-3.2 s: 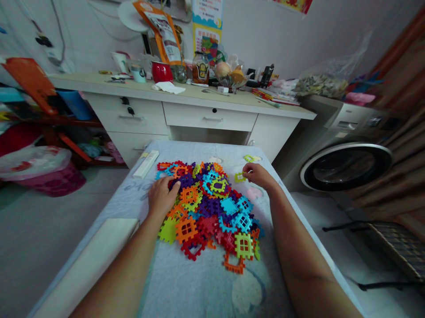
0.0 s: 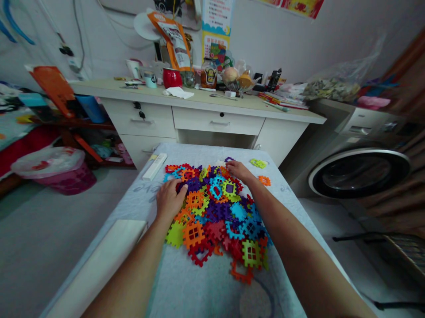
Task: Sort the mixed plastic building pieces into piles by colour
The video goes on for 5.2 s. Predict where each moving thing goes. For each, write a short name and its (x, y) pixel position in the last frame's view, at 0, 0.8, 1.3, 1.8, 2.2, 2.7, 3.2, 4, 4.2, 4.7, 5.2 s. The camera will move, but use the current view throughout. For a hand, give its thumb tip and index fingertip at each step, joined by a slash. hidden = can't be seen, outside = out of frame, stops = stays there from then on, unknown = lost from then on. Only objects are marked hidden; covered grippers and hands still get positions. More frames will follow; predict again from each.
light blue square piece: hidden hidden hidden hidden hidden hidden (236, 201) (272, 197) (276, 202) (276, 203) (277, 207)
right hand: (228, 168)/(224, 167) (233, 182)/(230, 181) (219, 171)/(217, 172) (204, 171)/(203, 170) (234, 179)/(229, 175) (235, 210)/(237, 199) (232, 203)/(231, 192) (275, 190)/(279, 192) (279, 196)/(282, 198) (273, 208)/(275, 199) (249, 220)/(246, 213)

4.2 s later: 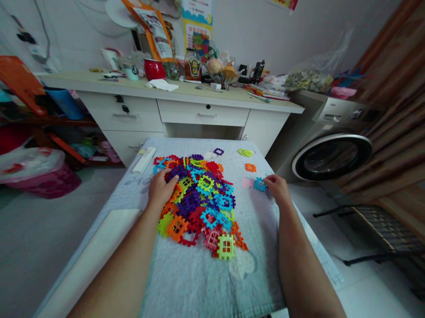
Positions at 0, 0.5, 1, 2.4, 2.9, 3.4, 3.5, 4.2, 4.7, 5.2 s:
red triangle piece: hidden hidden hidden (228, 189) (255, 191) (269, 204) (267, 204) (273, 216) stops
left hand: (176, 176)/(172, 171) (171, 176)/(167, 172) (170, 178)/(169, 176) (182, 200)/(177, 191) stops
right hand: (263, 179)/(265, 181) (258, 190)/(260, 182) (236, 200)/(233, 194) (230, 196)/(228, 191) (255, 196)/(250, 185) (271, 207)/(265, 202) (269, 208)/(266, 204) (269, 206)/(264, 201) (263, 194)/(263, 185) (268, 197)/(270, 187)

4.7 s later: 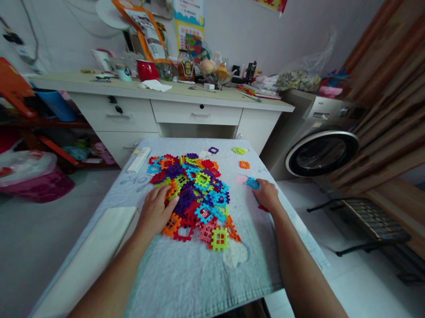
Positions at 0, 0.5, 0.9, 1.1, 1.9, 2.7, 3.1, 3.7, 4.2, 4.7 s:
light blue window piece: hidden hidden hidden hidden hidden (237, 183) (261, 179) stops
purple square piece: hidden hidden hidden hidden hidden (224, 181) (224, 181) (224, 181) (226, 181) (226, 169)
right hand: (255, 189)/(256, 181) (261, 192)/(263, 182) (266, 211)/(264, 206) (267, 212)/(264, 207) (251, 181)/(257, 173) (235, 188)/(237, 179) (261, 181)/(264, 177) (235, 186)/(232, 181) (230, 189)/(227, 186) (229, 177)/(226, 175)

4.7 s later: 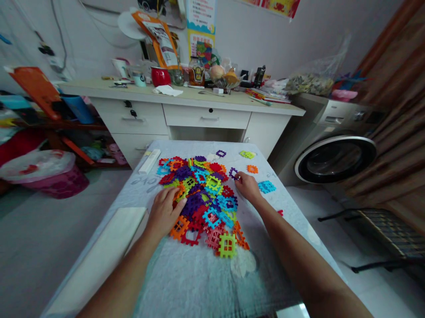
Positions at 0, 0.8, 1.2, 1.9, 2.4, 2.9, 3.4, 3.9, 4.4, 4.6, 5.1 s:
purple square piece: (234, 173) (221, 152) stops
red solid square piece: (216, 167) (216, 167) (216, 167) (227, 170) (241, 191) (265, 200) (276, 219) stops
light blue frame piece: hidden hidden hidden hidden (229, 203) (229, 203) (229, 203) (231, 203) (241, 192) (257, 188) (262, 187)
right hand: (237, 182)/(234, 179) (226, 158)/(225, 154) (218, 169)/(214, 161) (231, 168)/(229, 168) (247, 196)/(241, 188) (265, 205)/(260, 195) (279, 220)/(267, 203) (235, 213)/(229, 198) (247, 195)/(242, 195) (263, 186)/(261, 183) (269, 186)/(266, 183)

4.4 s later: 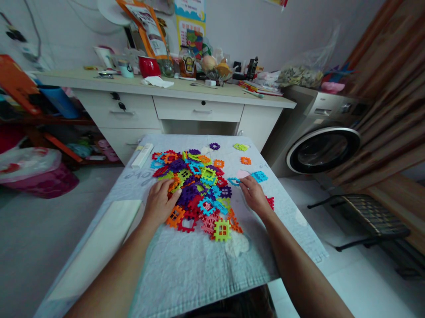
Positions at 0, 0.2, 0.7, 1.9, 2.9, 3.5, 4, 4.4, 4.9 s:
light blue frame piece: (234, 181) (249, 177) (255, 177) (258, 174) stops
red square piece: hidden hidden (222, 183) (225, 184) (271, 201) stops
purple window piece: (225, 192) (225, 192) (225, 192) (225, 192) (225, 192) (227, 191) (228, 167) (219, 146) (215, 145)
right hand: (240, 184)/(235, 185) (255, 175)/(253, 173) (261, 176)/(259, 173) (230, 186)/(226, 186) (274, 192)/(270, 189) (232, 198)/(225, 190) (234, 166)/(231, 169) (220, 150)/(220, 150) (219, 153)/(219, 150)

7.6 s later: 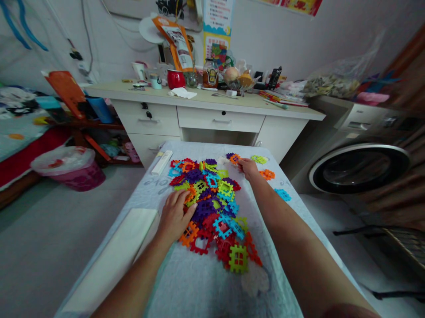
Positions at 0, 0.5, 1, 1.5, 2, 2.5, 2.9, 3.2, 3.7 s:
orange square piece: (236, 160) (242, 155) (267, 173) (269, 178) stops
red window piece: (234, 185) (234, 185) (234, 185) (234, 185) (236, 186) (240, 185) (252, 181) (279, 203) (291, 228)
right hand: (236, 161)/(238, 163) (242, 157)/(249, 157) (271, 172)/(271, 170) (252, 178)/(247, 174) (237, 191)/(235, 186) (240, 189)/(240, 177) (252, 189)/(253, 174) (280, 212)/(281, 199) (297, 236)/(296, 216)

